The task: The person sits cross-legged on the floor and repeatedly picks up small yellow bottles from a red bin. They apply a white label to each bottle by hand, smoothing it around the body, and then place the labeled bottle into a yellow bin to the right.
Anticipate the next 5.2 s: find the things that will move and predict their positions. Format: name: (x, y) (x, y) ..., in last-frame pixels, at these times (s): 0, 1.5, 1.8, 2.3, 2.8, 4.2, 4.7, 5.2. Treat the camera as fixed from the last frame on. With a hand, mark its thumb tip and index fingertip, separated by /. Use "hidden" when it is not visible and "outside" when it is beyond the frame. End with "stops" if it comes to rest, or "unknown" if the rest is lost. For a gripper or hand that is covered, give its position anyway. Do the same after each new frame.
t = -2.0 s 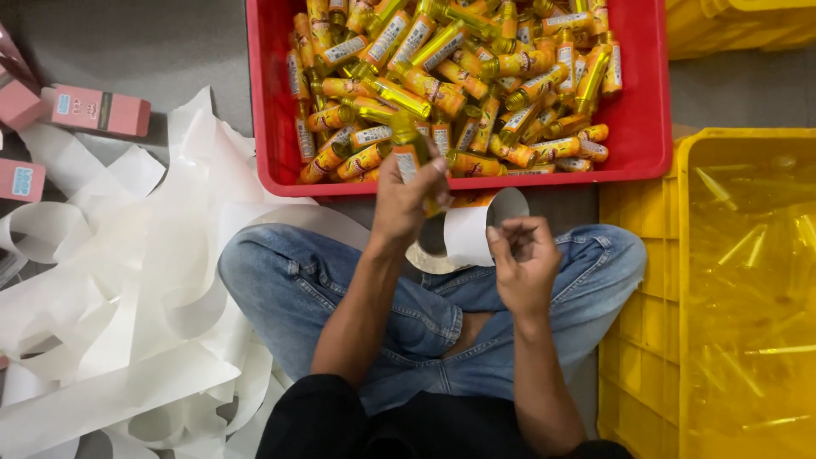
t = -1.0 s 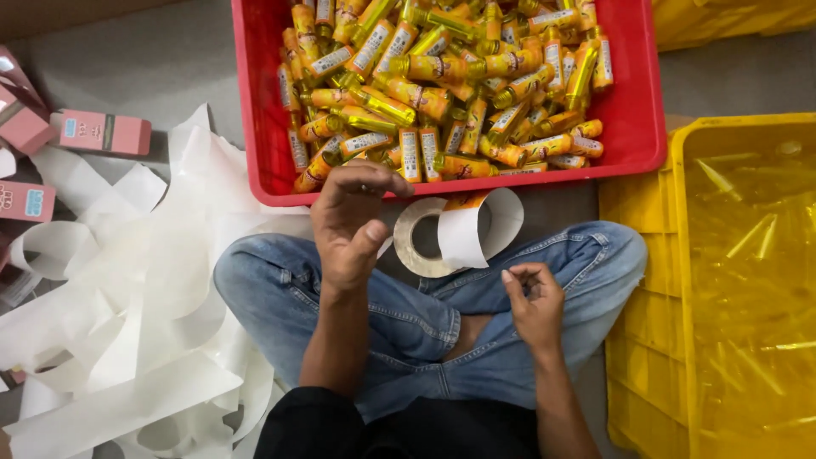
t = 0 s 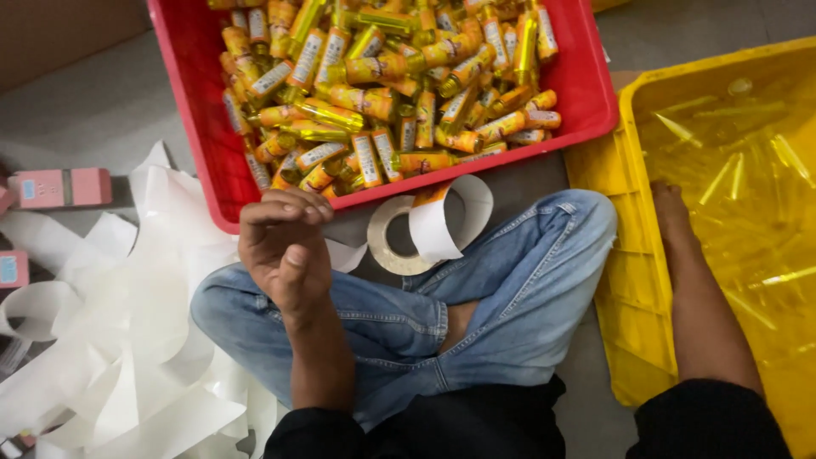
small yellow bottle: hidden (513, 201) (399, 178) (397, 179) (391, 174) (420, 199) (377, 202) (387, 200)
roll of labels: (405, 235) (405, 235) (405, 235) (417, 244) (409, 249) (408, 263) (366, 273) (366, 273)
orange printed label: hidden hidden hidden (455, 196) (465, 218) (467, 220) (530, 228) (424, 217)
left hand: (301, 247)/(291, 213) (415, 229)/(411, 174) (404, 199)/(414, 175) (423, 208)/(415, 184) (434, 209)/(415, 187) (440, 236)/(436, 204) (408, 225)/(400, 198) (431, 228)/(412, 221)
right hand: (643, 192)/(649, 188) (507, 224)/(521, 206) (440, 206)/(431, 200) (470, 201)/(464, 201) (483, 224)/(474, 230) (475, 209)/(468, 223) (574, 194)/(575, 198) (427, 218)/(424, 194)

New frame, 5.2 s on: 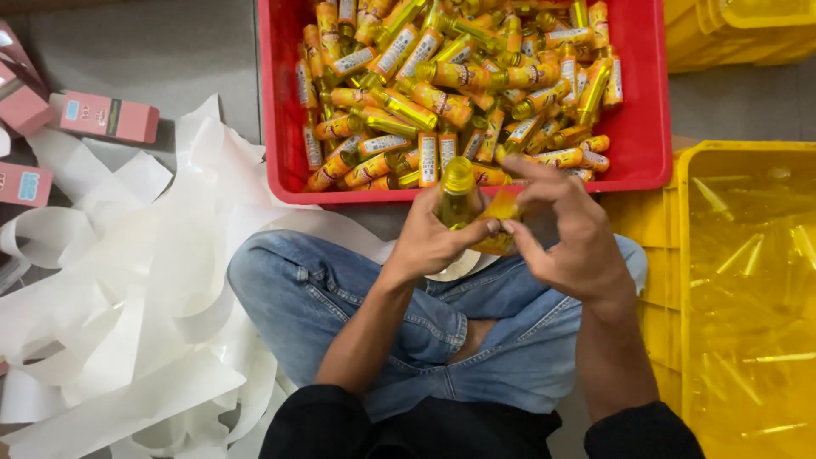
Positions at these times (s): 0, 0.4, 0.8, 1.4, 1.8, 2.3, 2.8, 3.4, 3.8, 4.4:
small yellow bottle: (458, 195) (437, 178) (453, 188) (453, 188) (453, 188) (443, 183) (449, 194) (448, 191) (455, 191) (402, 167)
orange printed label: (502, 217) (546, 205) (510, 216) (500, 216) (501, 215) (488, 206) (480, 212) (467, 207) (466, 206) (406, 174)
left hand: (495, 230)/(478, 220) (482, 196)/(472, 185) (438, 188)/(469, 153) (440, 191)/(471, 156) (438, 189)/(475, 156) (421, 182)/(468, 163) (424, 187)/(469, 170) (415, 172)/(456, 165) (441, 178)/(462, 162) (403, 138)/(414, 147)
right hand: (501, 218)/(512, 194) (520, 189)/(591, 168) (494, 211)/(544, 162) (486, 208)/(532, 163) (486, 208)/(535, 160) (483, 209)/(544, 156) (485, 206)/(524, 170) (478, 202)/(531, 170) (473, 200)/(518, 168) (518, 232)/(534, 209)

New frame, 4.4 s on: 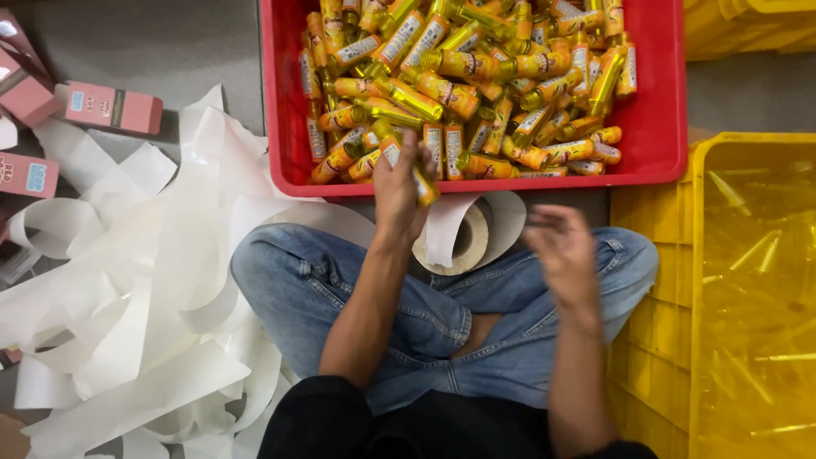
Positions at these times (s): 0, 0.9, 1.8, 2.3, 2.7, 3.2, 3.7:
small yellow bottle: hidden hidden (487, 196) (453, 205) (441, 213) (444, 198) (447, 203)
roll of labels: (451, 237) (451, 237) (471, 249) (468, 244) (459, 254) (458, 255) (462, 245)
orange printed label: hidden hidden hidden (494, 205) (485, 217) (487, 213) (557, 217)
left hand: (406, 133)/(417, 143) (443, 169)/(449, 141) (518, 236)/(498, 191) (495, 203)/(474, 195) (491, 211)/(458, 202) (475, 191)/(464, 188) (478, 253)/(481, 198)
right hand: (523, 229)/(539, 206) (752, 277)/(787, 278) (513, 210)/(517, 210) (523, 254)/(518, 230) (496, 200)/(513, 164) (526, 191)/(535, 199) (576, 192)/(570, 167)

